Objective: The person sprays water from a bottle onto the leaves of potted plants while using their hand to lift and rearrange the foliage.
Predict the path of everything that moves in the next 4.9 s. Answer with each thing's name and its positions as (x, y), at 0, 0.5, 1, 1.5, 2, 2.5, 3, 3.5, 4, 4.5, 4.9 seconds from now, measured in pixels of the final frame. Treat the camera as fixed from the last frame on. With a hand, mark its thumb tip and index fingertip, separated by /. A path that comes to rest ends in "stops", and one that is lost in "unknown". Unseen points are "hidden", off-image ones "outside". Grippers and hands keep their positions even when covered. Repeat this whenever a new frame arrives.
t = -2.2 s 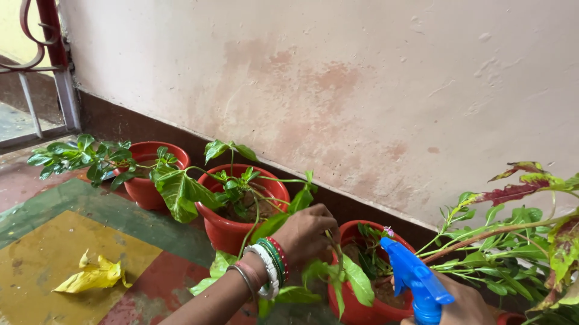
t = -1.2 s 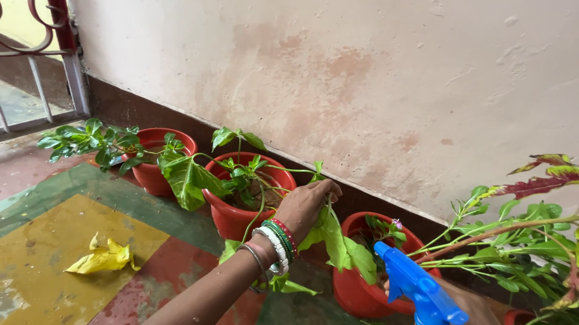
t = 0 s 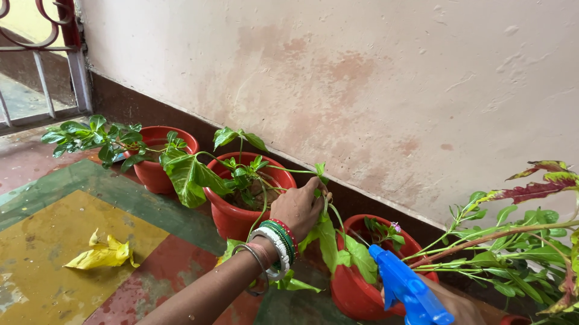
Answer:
blue spray bottle: (409, 291) (399, 297) (389, 300) (393, 300) (391, 301) (395, 301) (388, 305) (401, 301) (427, 288) (405, 292) (404, 302)
trailing vine with broad green leaves: (321, 226) (318, 225) (316, 226) (319, 227) (317, 228) (316, 229) (317, 231) (317, 231) (317, 230) (318, 228) (300, 229)
left hand: (325, 197)/(319, 191) (318, 190)/(314, 184) (312, 192)/(311, 184) (316, 193)/(313, 190) (316, 194)/(312, 190) (317, 195)/(313, 190) (319, 195)/(314, 190) (320, 194)/(314, 190) (321, 203)/(328, 201) (324, 198)/(326, 200) (306, 189)/(319, 192)
right hand: (415, 305)/(404, 274) (403, 310)/(386, 294) (397, 317)/(380, 302) (405, 314)/(385, 297) (401, 314)/(385, 302) (404, 314)/(388, 301) (397, 319)/(382, 309) (407, 314)/(392, 304) outside/(390, 265) (367, 314)/(368, 284) outside/(367, 282)

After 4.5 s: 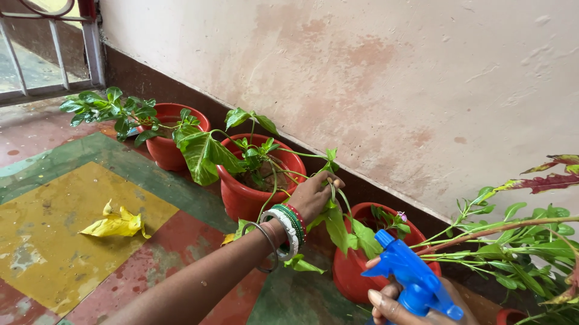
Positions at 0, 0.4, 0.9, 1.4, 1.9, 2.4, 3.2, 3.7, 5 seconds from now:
blue spray bottle: (414, 280) (413, 288) (396, 293) (390, 295) (394, 295) (401, 294) (391, 301) (388, 302) (405, 293)
trailing vine with broad green leaves: (329, 212) (312, 212) stops
left hand: (338, 183)/(339, 185) (321, 173)/(333, 177) (324, 169)/(338, 173) (322, 167)/(337, 173) (322, 165)/(337, 173) (320, 166)/(335, 175) (322, 169)/(336, 176) stops
right hand: (375, 298)/(377, 269) (379, 309)/(377, 268) (371, 314)/(367, 262) (366, 315)/(364, 280) (365, 309)/(367, 269) (371, 305)/(374, 279) (372, 313)/(374, 300) (367, 315)/(369, 301) (377, 303)/(384, 284)

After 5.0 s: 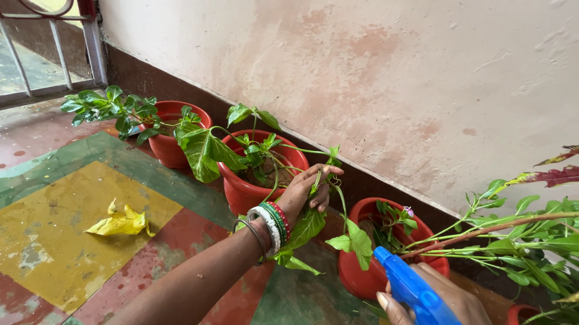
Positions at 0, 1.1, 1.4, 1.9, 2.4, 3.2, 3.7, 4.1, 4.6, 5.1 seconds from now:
blue spray bottle: (413, 291) (416, 290) (419, 291) (433, 286) (450, 283) (449, 281) (454, 280) (441, 284) (432, 287) (439, 291)
trailing vine with broad green leaves: (313, 206) (322, 212) (321, 214) (323, 211) (317, 206) (313, 203) (308, 193) (308, 194) (307, 192) (305, 186)
left hand: (327, 168)/(341, 175) (341, 198)/(351, 199) (339, 228)/(348, 223) (321, 214)/(329, 214) (368, 248)/(362, 238) (343, 245)/(334, 232) (345, 229)/(331, 210) (337, 225)/(340, 218) (342, 231)/(335, 210) (345, 227)/(329, 195)
right hand: (384, 301)/(392, 282) (387, 297)/(389, 275) (391, 300)/(393, 278) (401, 296)/(406, 281) (419, 293)/(420, 278) (416, 291)/(419, 280) (420, 288)/(423, 279) (414, 293)/(413, 278) (406, 293)/(411, 275) (412, 298)/(415, 272)

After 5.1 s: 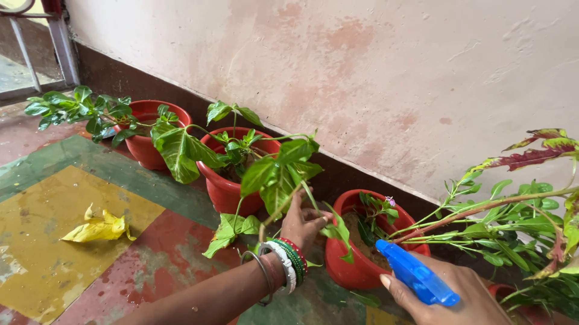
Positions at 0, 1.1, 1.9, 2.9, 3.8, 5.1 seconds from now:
blue spray bottle: (415, 275) (406, 287) (387, 301) (392, 302) (399, 294) (410, 279)
left hand: (325, 219)/(308, 188) (332, 216)/(311, 174) (330, 209)/(321, 176) (327, 210)/(319, 180) (322, 212)/(319, 184) (318, 208)/(316, 180)
right hand: (389, 284)/(393, 258) (378, 292)/(389, 285) (363, 303)/(374, 295) (364, 302)/(371, 293) (375, 292)/(395, 296) (385, 274)/(409, 287)

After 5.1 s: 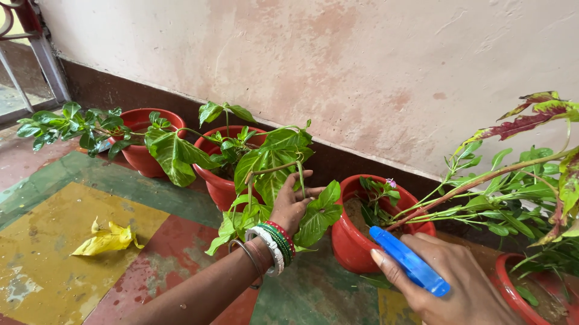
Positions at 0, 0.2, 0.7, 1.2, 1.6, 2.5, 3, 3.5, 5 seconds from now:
blue spray bottle: (409, 263) (414, 256) (416, 252) (416, 251) (414, 253) (416, 253) (413, 259) stops
left hand: (314, 199)/(311, 171) (314, 198)/(311, 171) (313, 196)/(310, 169) (311, 195)/(307, 167) (310, 196)/(307, 166) (310, 195)/(306, 165) (308, 194)/(306, 164) (308, 195)/(306, 165) (332, 205)/(324, 180)
right hand: (383, 259)/(409, 270) (385, 256)/(409, 263) (387, 250)/(403, 258) (387, 248)/(399, 256) (384, 248)/(389, 250) (389, 248)/(400, 259) (384, 258)/(402, 264) (386, 262)/(406, 271) (384, 264)/(397, 267)

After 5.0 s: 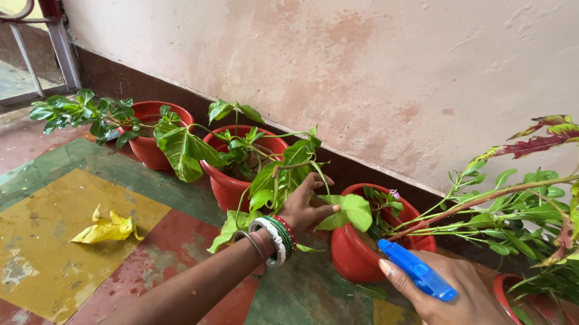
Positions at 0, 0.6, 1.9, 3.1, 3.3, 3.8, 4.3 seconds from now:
left hand: (337, 209)/(329, 184) (340, 202)/(326, 177) (338, 199)/(317, 165) (322, 205)/(300, 166) (324, 205)/(301, 166) (333, 212)/(307, 170) (330, 218)/(313, 176)
right hand: (386, 270)/(398, 274) (386, 271)/(395, 271) (389, 269)/(395, 260) (386, 273)/(404, 284) (385, 273)/(398, 279) (384, 272)/(392, 270) (389, 271)/(406, 278)

